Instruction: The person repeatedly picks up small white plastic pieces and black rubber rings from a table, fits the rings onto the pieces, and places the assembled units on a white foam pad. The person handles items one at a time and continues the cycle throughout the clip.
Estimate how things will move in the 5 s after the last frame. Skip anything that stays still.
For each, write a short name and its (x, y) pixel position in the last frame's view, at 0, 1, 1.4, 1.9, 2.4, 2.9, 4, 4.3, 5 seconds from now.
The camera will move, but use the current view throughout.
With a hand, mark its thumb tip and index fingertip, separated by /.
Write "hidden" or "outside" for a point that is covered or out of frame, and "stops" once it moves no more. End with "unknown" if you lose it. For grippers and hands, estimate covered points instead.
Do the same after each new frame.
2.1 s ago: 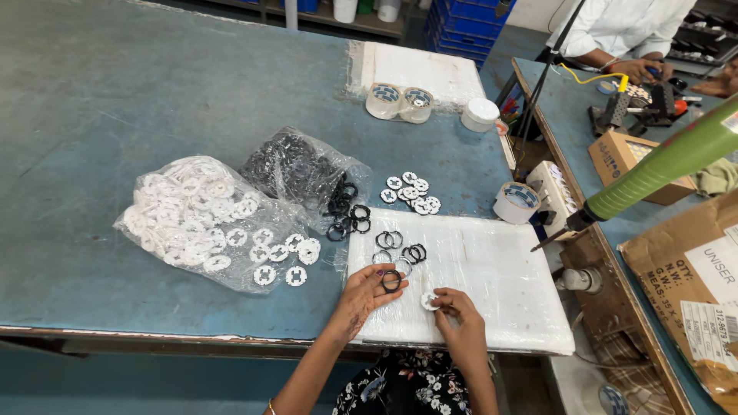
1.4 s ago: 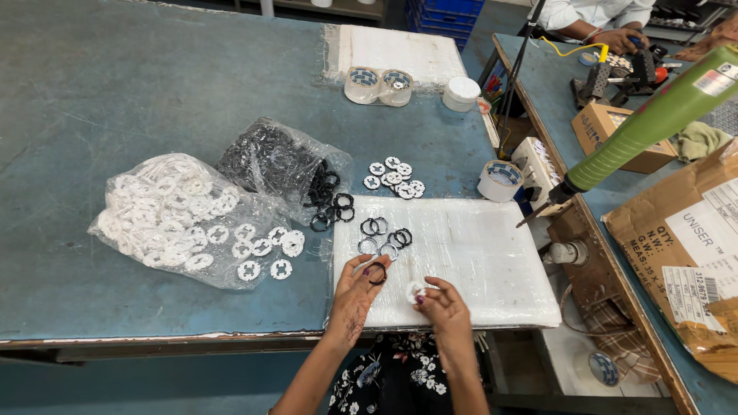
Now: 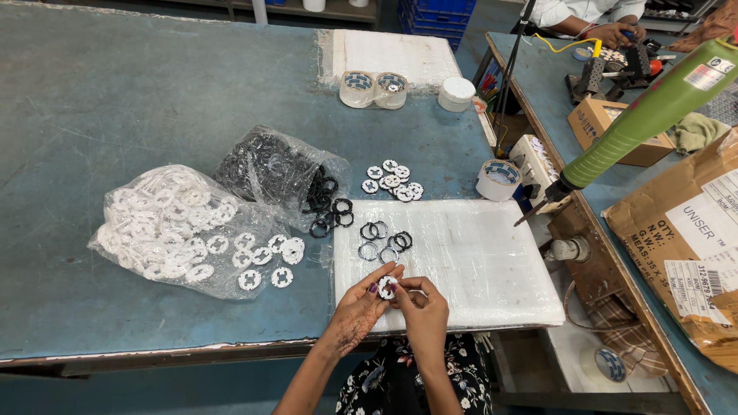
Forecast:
white slotted plastic disc: (387, 287) (387, 290) (392, 291) (394, 289) (391, 282) (387, 191) stops
black rubber ring: (397, 243) (397, 243) (397, 243) (397, 243) (397, 243) (397, 243) (385, 265) (384, 263) (392, 260)
left hand: (375, 287)/(395, 267) (382, 285)/(390, 271) (389, 290)/(391, 282) (389, 289)/(389, 284) (386, 285)/(385, 281) (371, 271)/(377, 267) (377, 267)/(380, 267) (375, 265)/(379, 267) (380, 271)/(383, 262)
right hand: (396, 286)/(396, 285) (393, 294)/(391, 285) (401, 294)/(401, 288) (399, 295)/(400, 289) (396, 272)/(395, 277) (408, 194)/(410, 181) (399, 276)/(393, 260) (404, 267)/(394, 261) (405, 266)/(402, 263)

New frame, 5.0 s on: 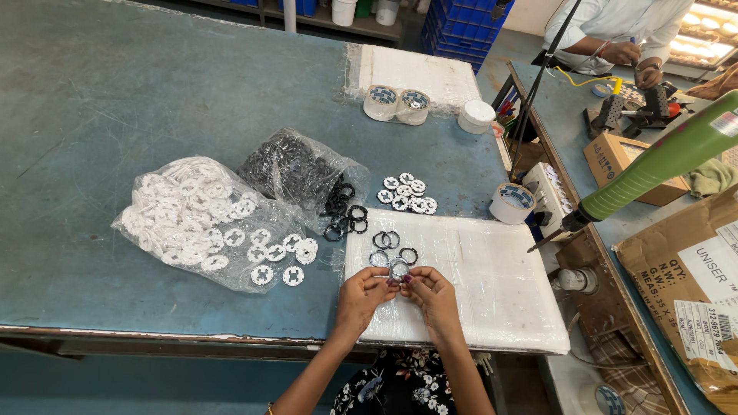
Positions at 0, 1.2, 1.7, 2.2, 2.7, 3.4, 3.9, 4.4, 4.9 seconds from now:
white slotted plastic disc: (293, 276) (292, 274) (303, 281) (407, 289) (397, 290) stops
black rubber ring: (399, 271) (398, 281) (390, 284) stops
right hand: (411, 279)/(408, 275) (290, 282)/(291, 265) (312, 281)/(305, 268) (415, 289)/(413, 282) (404, 290)/(403, 281) stops

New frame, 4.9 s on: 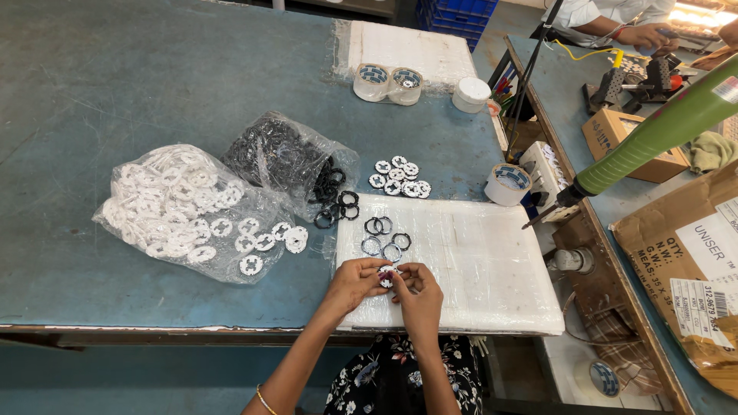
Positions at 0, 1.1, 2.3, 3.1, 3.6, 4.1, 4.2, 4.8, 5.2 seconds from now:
white slotted plastic disc: (387, 276) (390, 280) (395, 282) (393, 283) (397, 287) (394, 270) (405, 243) hidden hidden
black rubber ring: (387, 276) (390, 280) (395, 281) (393, 283) (397, 287) (394, 270) (405, 243) hidden hidden
left hand: (382, 274)/(390, 264) (388, 276)/(389, 272) (388, 280)/(388, 278) (392, 282)/(390, 278) (395, 283)/(391, 282) (390, 275)/(385, 267) (388, 269)/(377, 251) (376, 263)/(372, 248) (381, 261)/(384, 253)
right hand: (393, 274)/(396, 271) (398, 284)/(398, 277) (399, 287)/(400, 286) (400, 288)/(399, 281) (405, 290)/(406, 288) (401, 266)/(403, 266) (408, 235)/(409, 235) (407, 235)/(409, 224) (414, 239)/(414, 239)

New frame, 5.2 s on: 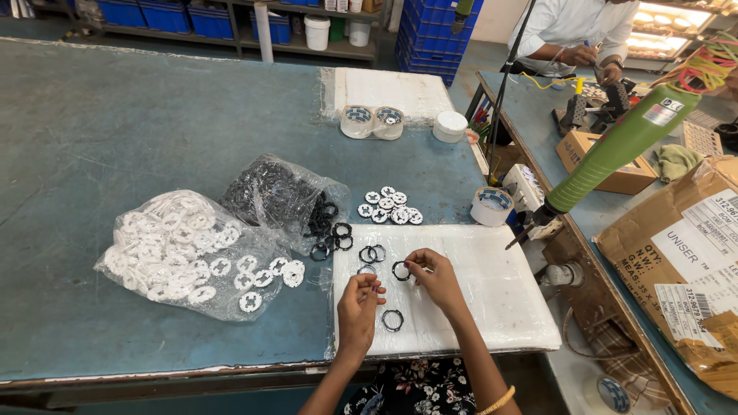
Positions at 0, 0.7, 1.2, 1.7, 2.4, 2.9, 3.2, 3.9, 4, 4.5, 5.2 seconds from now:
black rubber ring: (401, 271) (374, 282) (374, 280) (374, 277) (379, 282) (376, 283) (377, 284) (381, 288) stops
black rubber ring: (392, 320) (392, 318) (374, 264) (393, 270) stops
white slotted plastic disc: (293, 271) (293, 271) (293, 271) (289, 268) (387, 271) (411, 303) (411, 303) (384, 290) stops
left hand: (375, 287)/(377, 279) (361, 278)/(373, 272) (363, 280)/(370, 267) (361, 281)/(368, 266) (370, 282)/(379, 274) (367, 287)/(374, 276) (368, 286)/(375, 276) (363, 279)/(379, 275) (364, 281)/(380, 276) (369, 287)/(381, 278) (377, 291)/(384, 282)
right hand: (406, 263)/(406, 262) (393, 334)/(395, 305) (360, 261)/(361, 244) (272, 281)/(285, 249) (391, 278)/(392, 272) (409, 315)/(419, 287) (412, 319)/(416, 291) (377, 303)/(395, 286) (375, 301)/(393, 285) (374, 298)/(392, 284) (380, 300)/(392, 292)

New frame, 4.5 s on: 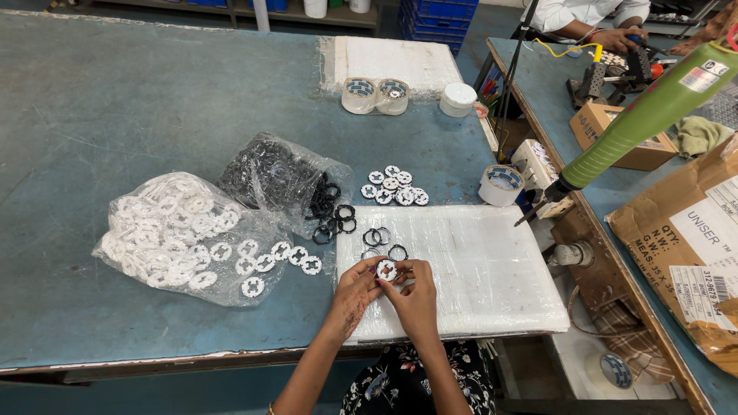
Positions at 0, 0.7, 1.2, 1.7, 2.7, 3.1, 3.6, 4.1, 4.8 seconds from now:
black rubber ring: (386, 270) (386, 272) (392, 277) (391, 279) (397, 281) (398, 283) hidden hidden hidden
black rubber ring: (398, 254) (398, 254) (398, 254) (398, 254) (398, 254) (398, 254) (398, 254) (398, 255) (397, 275)
white slotted plastic disc: (386, 270) (386, 272) (392, 277) (391, 280) (397, 281) (398, 284) hidden hidden hidden
left hand: (373, 270)/(385, 260) (381, 273)/(388, 263) (388, 280)/(394, 271) (385, 280)/(389, 273) (391, 281)/(392, 277) (388, 287)/(388, 283) (381, 270)/(377, 259) (379, 274)/(377, 263) (388, 279)/(389, 264)
right hand: (378, 281)/(396, 267) (384, 283)/(397, 274) (399, 281)/(398, 279) (397, 283)/(397, 280) (402, 283)/(402, 284) (402, 283)/(402, 281) (416, 205)/(416, 202) (398, 271)/(402, 245) (400, 290)/(398, 263)

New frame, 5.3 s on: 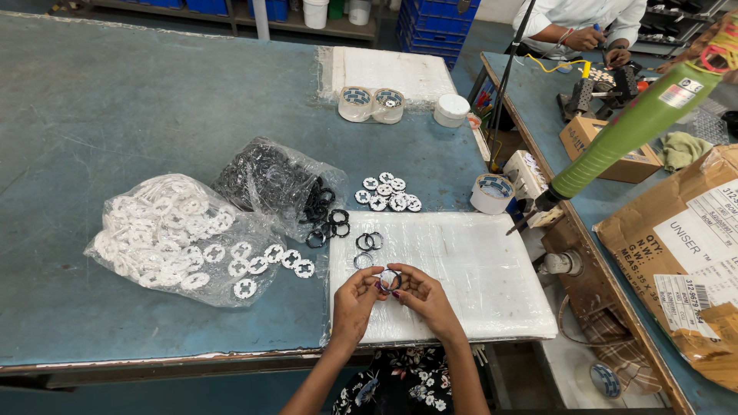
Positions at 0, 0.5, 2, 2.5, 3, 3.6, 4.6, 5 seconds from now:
black rubber ring: (389, 279) (390, 280) (397, 278) (397, 282) (400, 287) (399, 289) stops
white slotted plastic disc: (303, 267) (303, 267) (303, 267) (303, 268) (316, 256) (422, 291) (399, 293) (398, 294)
left hand: (379, 285)/(383, 271) (380, 284)/(384, 269) (388, 278)/(389, 275) (392, 279)/(391, 273) (397, 288)/(393, 277) (392, 283)/(395, 279) (383, 286)/(390, 286) (385, 288)/(390, 286)
right hand: (394, 294)/(389, 267) (396, 294)/(391, 267) (382, 268)/(384, 260) (296, 275)/(305, 257) (307, 263)/(317, 242) (428, 291)/(430, 281) (409, 294)/(410, 289) (408, 296)/(407, 291)

